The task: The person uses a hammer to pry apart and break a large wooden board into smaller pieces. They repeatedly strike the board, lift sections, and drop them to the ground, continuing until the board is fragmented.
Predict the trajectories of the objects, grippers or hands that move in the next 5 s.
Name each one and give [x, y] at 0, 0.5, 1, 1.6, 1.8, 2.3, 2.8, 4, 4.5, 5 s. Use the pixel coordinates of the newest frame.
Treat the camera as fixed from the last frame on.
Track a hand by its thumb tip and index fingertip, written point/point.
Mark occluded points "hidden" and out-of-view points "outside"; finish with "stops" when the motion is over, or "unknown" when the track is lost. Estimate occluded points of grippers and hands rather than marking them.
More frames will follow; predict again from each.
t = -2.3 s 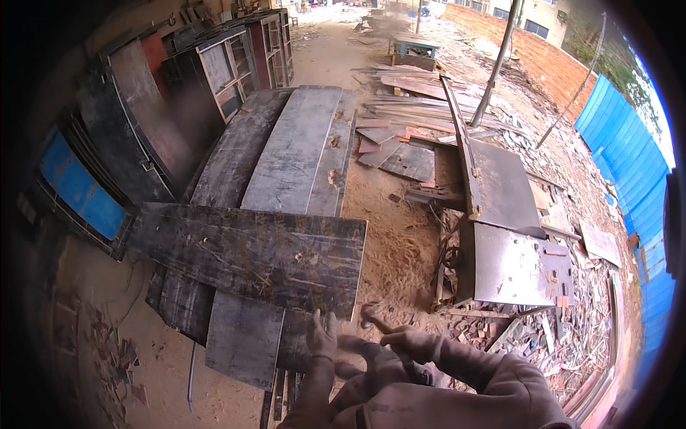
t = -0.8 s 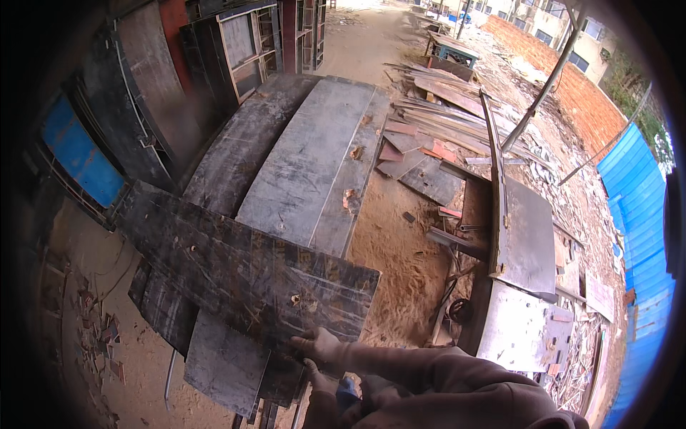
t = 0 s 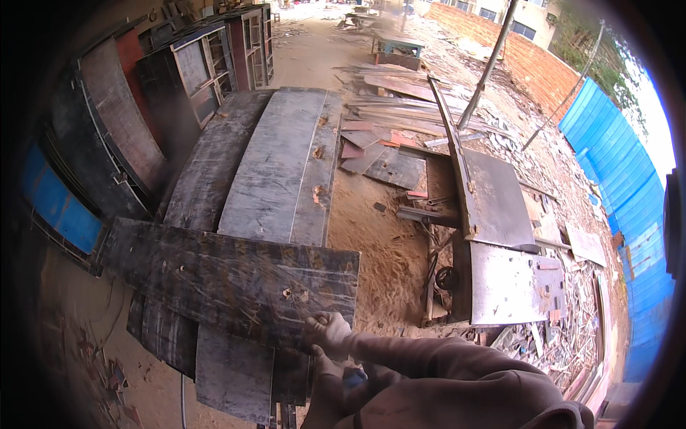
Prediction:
claw hammer with wooden handle: hidden hidden [365, 276] [359, 275] [352, 302] [335, 314] [294, 360] [362, 286] [397, 296] [360, 308]
left hand: [311, 345]/[334, 338] [329, 345]/[331, 340] [321, 354]/[330, 345] [322, 361]/[331, 356] [322, 361]/[332, 347] [314, 354]/[330, 348] [349, 342]/[353, 340] [355, 301]/[347, 297] [377, 294]/[381, 292] [356, 334]/[360, 336]
right hand: [307, 319]/[310, 325] [312, 288]/[315, 298] [342, 227]/[353, 240] [307, 251]/[321, 255] [303, 279]/[307, 285] [288, 293]/[304, 295] [274, 362]/[275, 357] [355, 218]/[364, 237] [406, 288]/[394, 283] [363, 319]/[352, 312]

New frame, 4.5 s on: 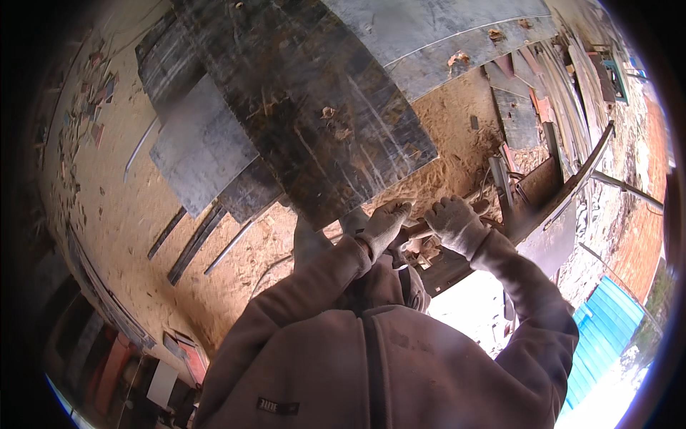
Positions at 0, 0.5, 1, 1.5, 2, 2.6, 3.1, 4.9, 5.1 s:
claw hammer with wooden handle: [420, 228] [384, 209] [432, 155] [423, 156] [439, 135] [443, 130] [427, 150] [441, 127] [416, 123]
long dark plywood board: [287, 73] [287, 73] [287, 73] [295, 76] [291, 75] [286, 73] [288, 76] [276, 68] [277, 54]
left hand: [408, 204]/[412, 204] [350, 212]/[351, 216] [372, 229]/[367, 230] [372, 172]/[390, 162] [378, 167]/[390, 160] [367, 167]/[380, 155] [372, 162]/[387, 147] [401, 182]/[403, 166] [402, 181]/[395, 167]
right hand: [434, 232]/[432, 216] [376, 223]/[374, 204] [436, 164]/[439, 158] [440, 146]/[440, 141] [444, 132]/[440, 127] [444, 154]/[446, 147] [436, 156]/[449, 147] [431, 147]/[430, 147] [406, 137]/[404, 134]

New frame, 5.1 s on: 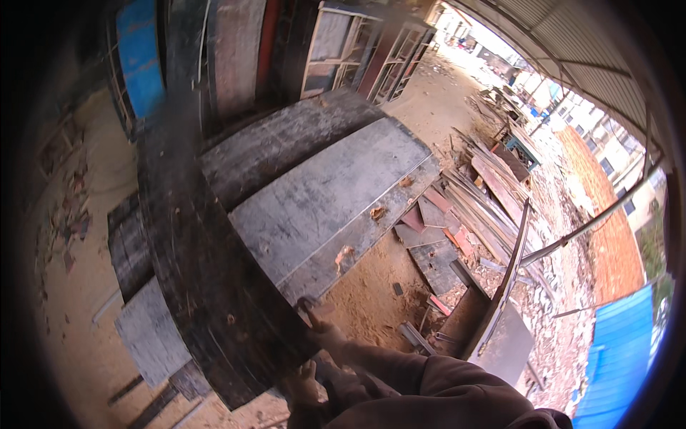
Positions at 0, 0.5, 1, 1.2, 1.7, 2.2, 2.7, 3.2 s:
claw hammer with wooden handle: [313, 319] [299, 317] [312, 322] [311, 321] [388, 312] outside outside hidden
long dark plywood board: [204, 266] [190, 264] [200, 261] [195, 263] [249, 256] [217, 230] stops
left hand: [314, 368]/[304, 358] [309, 357]/[293, 350] [216, 407]/[225, 383] [184, 392]/[199, 380] [288, 397]/[292, 398] outside outside [86, 412]/[97, 415]
right hand: [306, 333]/[306, 330] [296, 340]/[298, 336] [304, 333]/[310, 334] [303, 332]/[309, 333] [370, 323]/[386, 317] outside unknown

